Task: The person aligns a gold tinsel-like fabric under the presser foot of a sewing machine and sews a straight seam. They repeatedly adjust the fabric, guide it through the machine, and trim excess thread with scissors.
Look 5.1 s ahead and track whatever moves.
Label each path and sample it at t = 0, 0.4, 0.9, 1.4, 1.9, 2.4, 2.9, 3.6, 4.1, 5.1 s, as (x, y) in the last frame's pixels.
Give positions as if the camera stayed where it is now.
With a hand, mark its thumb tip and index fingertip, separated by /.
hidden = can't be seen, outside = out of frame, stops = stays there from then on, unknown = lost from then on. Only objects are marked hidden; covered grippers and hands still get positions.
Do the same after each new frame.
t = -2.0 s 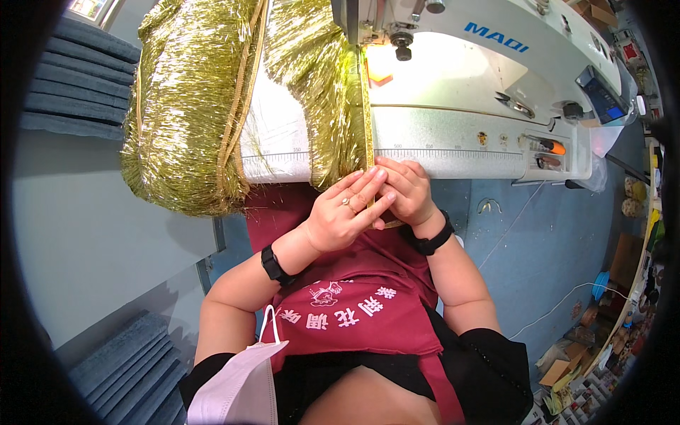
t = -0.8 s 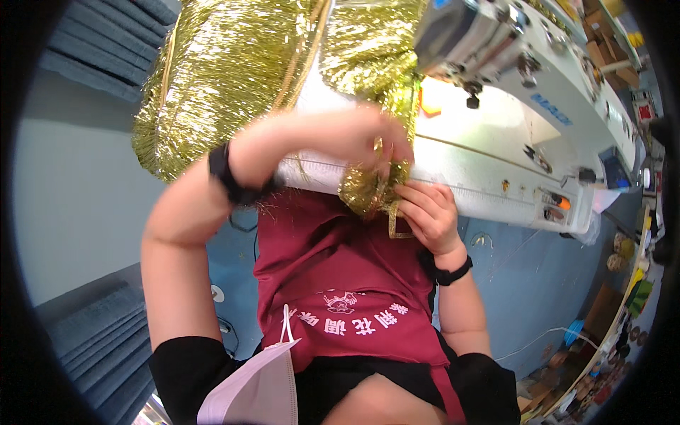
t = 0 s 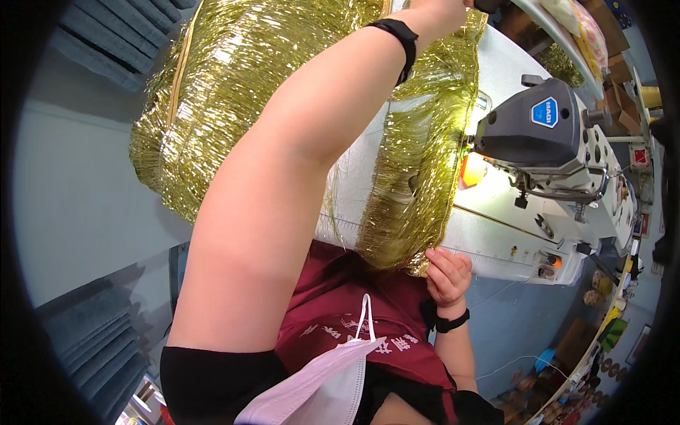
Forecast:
gold tinsel fringe fabric: (423, 149) (415, 167) (422, 139) (427, 126) (416, 188) (410, 183) (418, 173) (412, 178) stops
gold ribbon trim: (450, 202) (447, 206) (434, 220) (437, 217) (436, 213) (439, 212) (442, 209) (437, 217) stops
left hand: (454, 4)/outside (450, 79)/(473, 64) (429, 206)/(450, 194) (419, 185)/(450, 173) (376, 161)/(405, 132) (342, 182)/(383, 162) (411, 259)/(442, 249) (417, 304)/(425, 287) (419, 300)/(425, 285) (418, 293)/(428, 286)
right hand: (427, 266)/(426, 267) (424, 263)/(425, 262) (419, 269)/(419, 266) (417, 273)/(416, 269) (416, 272)/(417, 269) (419, 275)/(420, 268) (415, 278)/(416, 276) (422, 279)/(422, 271) (421, 276)/(418, 267) (420, 272)/(421, 264)

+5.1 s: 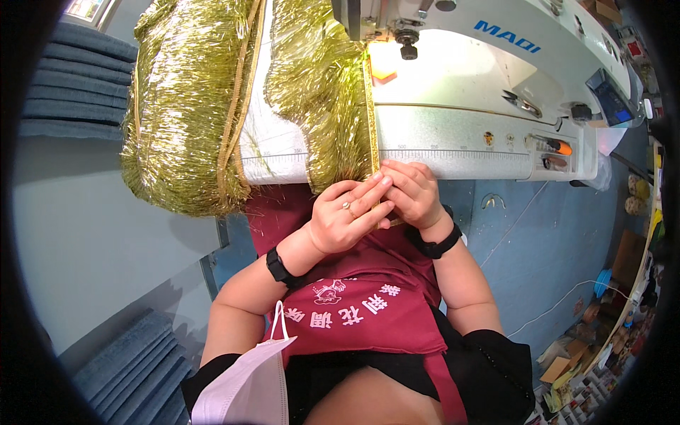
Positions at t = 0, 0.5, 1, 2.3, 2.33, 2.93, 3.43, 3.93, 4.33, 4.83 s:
gold tinsel fringe fabric: (327, 96) (335, 106) (335, 108) (326, 84) (325, 84) (330, 104) (331, 104) (336, 102) stops
gold ribbon trim: (373, 127) (376, 132) (376, 132) (370, 98) (369, 100) (372, 132) stops
left hand: (384, 215)/(389, 203) (364, 45)/(366, 25) (327, 42)/(337, 34) (365, 162)/(384, 139) (366, 166)/(385, 143) (388, 222)/(400, 197) stops

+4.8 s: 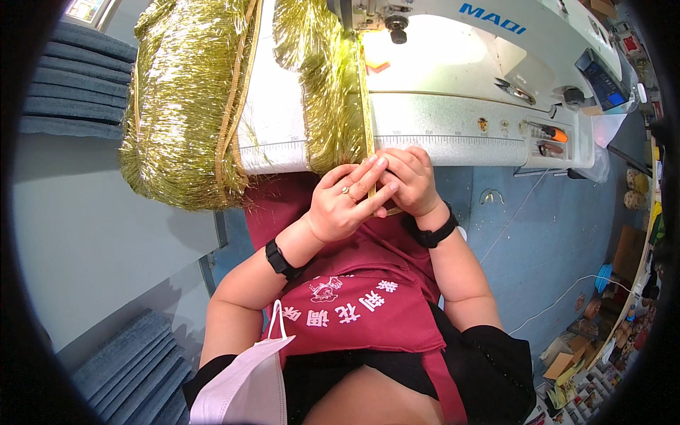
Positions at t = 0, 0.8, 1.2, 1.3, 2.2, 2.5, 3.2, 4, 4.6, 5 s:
gold tinsel fringe fabric: (333, 90) (333, 88) (333, 88) (334, 88) (345, 101) (344, 101) (345, 94) (322, 98) (316, 90) (318, 91)
gold ribbon trim: (368, 117) (368, 117) (368, 116) (370, 115) (380, 115) (379, 115) (380, 112) (370, 115) stops

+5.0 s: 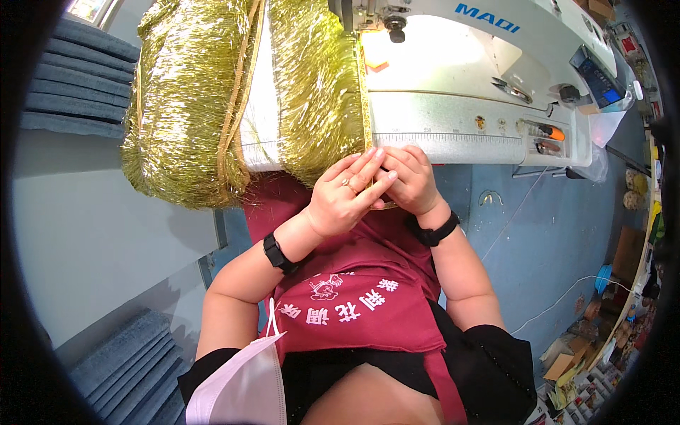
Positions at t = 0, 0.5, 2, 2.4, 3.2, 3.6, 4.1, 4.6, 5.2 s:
gold tinsel fringe fabric: (319, 90) (321, 93) (325, 92) (329, 91) (331, 89) stops
left hand: (384, 202)/(393, 171) (385, 198)/(394, 168) (385, 192)/(393, 162) stops
right hand: (379, 178)/(376, 168) (376, 174)/(374, 163) (374, 172)/(373, 156) stops

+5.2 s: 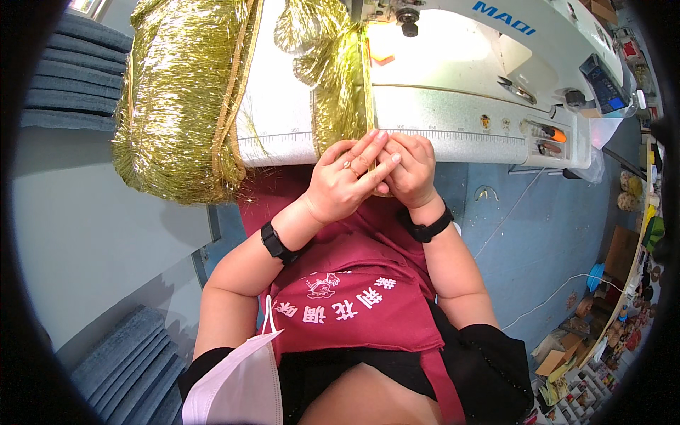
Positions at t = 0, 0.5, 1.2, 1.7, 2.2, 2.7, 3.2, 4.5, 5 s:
gold tinsel fringe fabric: (337, 80) (336, 75) (322, 65) (311, 60) (314, 60) (316, 60) (315, 60) (301, 39) (304, 40)
gold ribbon trim: (370, 106) (369, 96) (375, 103) (367, 78) (368, 97) (369, 97) (369, 96) (373, 95) (392, 99)
left hand: (387, 184)/(397, 155) (344, 136)/(382, 119) outside (358, 127)/(375, 106) (358, 147)/(377, 122) (358, 150)/(380, 124) (366, 148)/(379, 123) (361, 76)/(356, 65) (378, 94)/(362, 67)
right hand: (375, 162)/(375, 147) (382, 153)/(376, 141) (385, 153)/(379, 142) (378, 154)/(373, 139) (374, 156)/(372, 145) (375, 157)/(372, 148) (377, 157)/(374, 149) (373, 100)/(375, 82) (387, 88)/(380, 72)

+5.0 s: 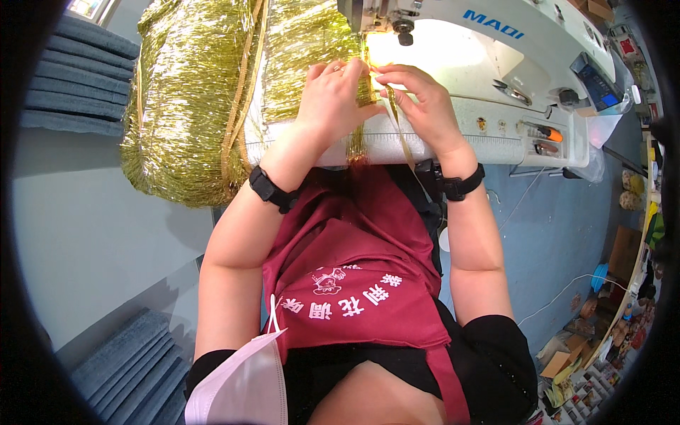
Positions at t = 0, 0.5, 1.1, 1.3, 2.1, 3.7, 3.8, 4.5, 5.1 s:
gold tinsel fringe fabric: (308, 49) (312, 53) (312, 55) (312, 54) (316, 56) (309, 28) (308, 28) (307, 20) (305, 14)
gold ribbon trim: (392, 104) (371, 97) (369, 99) (370, 99) (369, 92) (370, 84) stops
left hand: (379, 100)/(363, 74) (361, 105)/(361, 90) (359, 107)/(362, 95) (354, 112)/(363, 100) (356, 127)/(368, 110) (328, 83)/(350, 58) (325, 83)/(349, 56) (336, 78)/(346, 57) (324, 60)/(343, 37)
right hand: (387, 94)/(380, 79) (377, 131)/(371, 117) (378, 133)/(372, 122) (378, 134)/(373, 123) (376, 124)/(372, 115) (376, 129)/(371, 106) (376, 129)/(371, 106) (377, 123)/(371, 100) (379, 120)/(370, 98)

